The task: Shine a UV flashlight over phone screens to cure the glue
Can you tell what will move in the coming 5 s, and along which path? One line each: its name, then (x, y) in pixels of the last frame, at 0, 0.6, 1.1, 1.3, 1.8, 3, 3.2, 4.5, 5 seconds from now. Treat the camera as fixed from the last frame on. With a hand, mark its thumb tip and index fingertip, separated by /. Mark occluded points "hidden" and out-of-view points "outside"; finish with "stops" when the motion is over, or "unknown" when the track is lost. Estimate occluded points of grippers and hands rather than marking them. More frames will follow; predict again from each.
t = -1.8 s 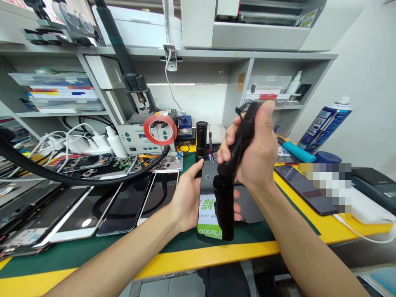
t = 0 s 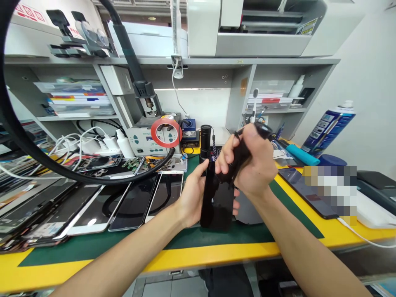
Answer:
black UV flashlight: (243, 150) (243, 159) (227, 186) (222, 193) (213, 192) (237, 161) (243, 149) (254, 143) (252, 145)
black phone screen: (218, 196) (210, 188) (199, 173) (194, 170) (192, 171) (192, 173) (196, 177) (211, 195) (212, 196)
left hand: (209, 162)/(235, 184) (197, 156)/(211, 178) (183, 146)/(208, 150) (177, 141)/(205, 148) (175, 141)/(203, 144) (177, 143)/(210, 155) (185, 145)/(215, 160) (208, 157)/(234, 184) (209, 158)/(235, 185)
right hand: (249, 123)/(238, 147) (219, 139)/(229, 166) (218, 170)/(215, 185) (206, 186)/(203, 188) (198, 188)/(194, 177) (247, 138)/(228, 157) (274, 114)/(238, 145) (317, 98)/(255, 125) (289, 111)/(256, 127)

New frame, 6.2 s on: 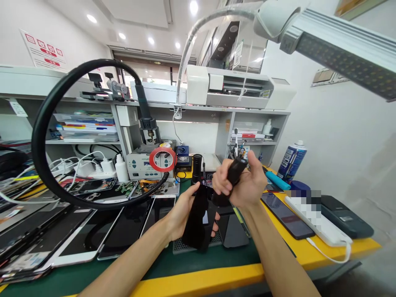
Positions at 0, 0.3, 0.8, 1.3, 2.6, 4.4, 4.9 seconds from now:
black UV flashlight: (230, 179) (238, 184) (237, 189) (234, 189) (234, 172) (242, 179) (242, 179)
black phone screen: (200, 218) (202, 217) (203, 222) (203, 222) (204, 221) (196, 209) (201, 212)
left hand: (200, 183)/(219, 208) (201, 184)/(220, 209) (205, 186)/(222, 213) (205, 187)/(222, 212) (204, 186)/(222, 210) (192, 180)/(212, 196) (199, 183)/(216, 201)
right hand: (249, 151)/(229, 177) (246, 147)/(241, 167) (241, 148)/(244, 174) (238, 149)/(240, 174) (244, 146)/(230, 148) (235, 171)/(239, 171) (235, 171)/(238, 172)

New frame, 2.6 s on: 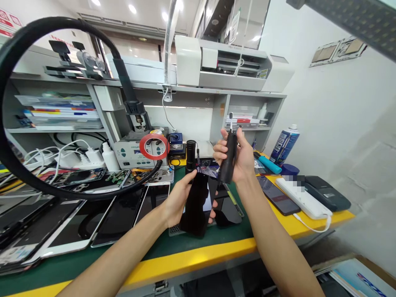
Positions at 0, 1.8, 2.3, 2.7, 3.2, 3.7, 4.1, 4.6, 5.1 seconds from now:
black UV flashlight: (228, 157) (236, 164) (236, 164) (223, 166) (219, 167) (221, 165) (223, 164) (220, 157) (225, 154)
black phone screen: (198, 205) (190, 194) (195, 196) (186, 187) (184, 189) (186, 189) (187, 187) (194, 190) (196, 191)
left hand: (198, 171)/(216, 194) (185, 166)/(206, 181) (192, 169)/(210, 185) (179, 161)/(201, 172) (180, 163)/(199, 174) (183, 166)/(197, 176) (183, 162)/(202, 175) (186, 163)/(207, 177) (189, 164)/(211, 180)
right hand: (239, 130)/(224, 131) (229, 157)/(233, 157) (229, 156)/(233, 157) (215, 159)/(218, 160) (212, 160)/(214, 162) (215, 159)/(217, 162) (218, 156)/(219, 157) (220, 141)/(216, 152) (225, 137)/(221, 148)

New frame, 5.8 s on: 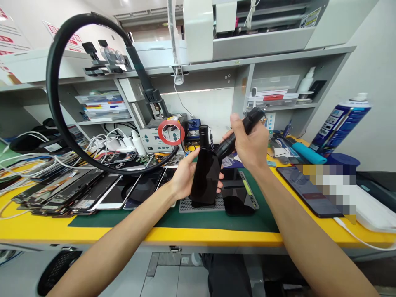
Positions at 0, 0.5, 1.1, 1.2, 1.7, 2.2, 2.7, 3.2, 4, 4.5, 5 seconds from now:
black UV flashlight: (239, 134) (249, 130) (234, 136) (236, 135) (238, 138) (237, 139) (237, 139) (237, 139) (247, 138) (247, 145) (246, 143)
black phone screen: (205, 177) (206, 178) (204, 180) (204, 181) (197, 185) (190, 183) (183, 186) (178, 187) (189, 190) (197, 188) (197, 188)
left hand: (201, 150)/(222, 168) (203, 151)/(225, 169) (204, 155)/(225, 171) (205, 155)/(227, 172) (206, 156)/(230, 175) (205, 156)/(230, 176) (204, 156)/(230, 177) (205, 156)/(229, 177) (209, 158)/(235, 183) (210, 159)/(235, 183) (207, 156)/(231, 176)
right hand: (235, 113)/(231, 132) (262, 101)/(248, 120) (256, 103)/(231, 134) (258, 105)/(234, 133) (261, 107)/(238, 132) (260, 113)/(237, 131) (262, 110)/(235, 131) (266, 110)/(234, 132) (273, 109)/(248, 127) (259, 130)/(250, 134) (269, 116)/(248, 133)

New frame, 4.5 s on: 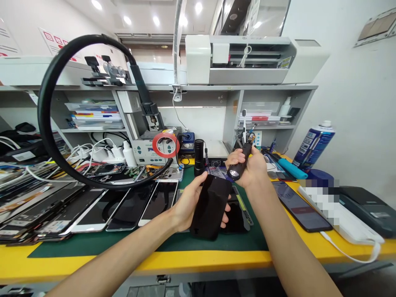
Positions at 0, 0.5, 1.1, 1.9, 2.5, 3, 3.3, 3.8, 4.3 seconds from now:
black UV flashlight: (241, 161) (240, 159) (225, 172) (271, 183) (229, 191) (232, 181) (233, 174) (242, 153) (240, 143)
black phone screen: (210, 207) (209, 207) (188, 206) (260, 214) (250, 234) stops
black phone screen: (236, 215) (236, 215) (236, 215) (236, 215) (228, 218) (208, 200) (194, 187) (188, 180) (202, 180)
left hand: (206, 174)/(231, 199) (203, 171)/(227, 191) (195, 166)/(216, 180) (188, 161)/(206, 174) (197, 168)/(202, 174) (198, 171)/(201, 178) (188, 162)/(209, 177) (190, 163)/(214, 177) (198, 166)/(220, 186)
right hand: (250, 147)/(243, 150) (259, 135)/(242, 150) (209, 168)/(211, 174) (253, 177)/(254, 178) (222, 201)/(229, 199) unknown

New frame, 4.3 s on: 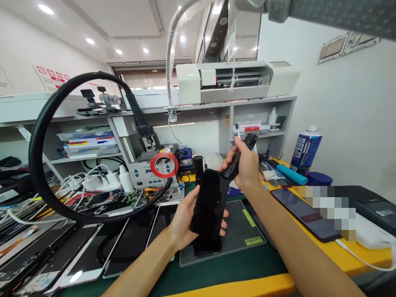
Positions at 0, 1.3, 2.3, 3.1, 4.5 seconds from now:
black UV flashlight: (239, 158) (256, 160) (250, 161) stops
black phone screen: (210, 204) (221, 207) (220, 212) (222, 211) (225, 211)
left hand: (201, 186)/(227, 204) (205, 190)/(234, 209) (206, 191)/(233, 209) stops
right hand: (235, 137)/(236, 150) (256, 145)/(253, 157) (250, 145)/(250, 156) (249, 143)/(249, 154) (249, 140)/(248, 153)

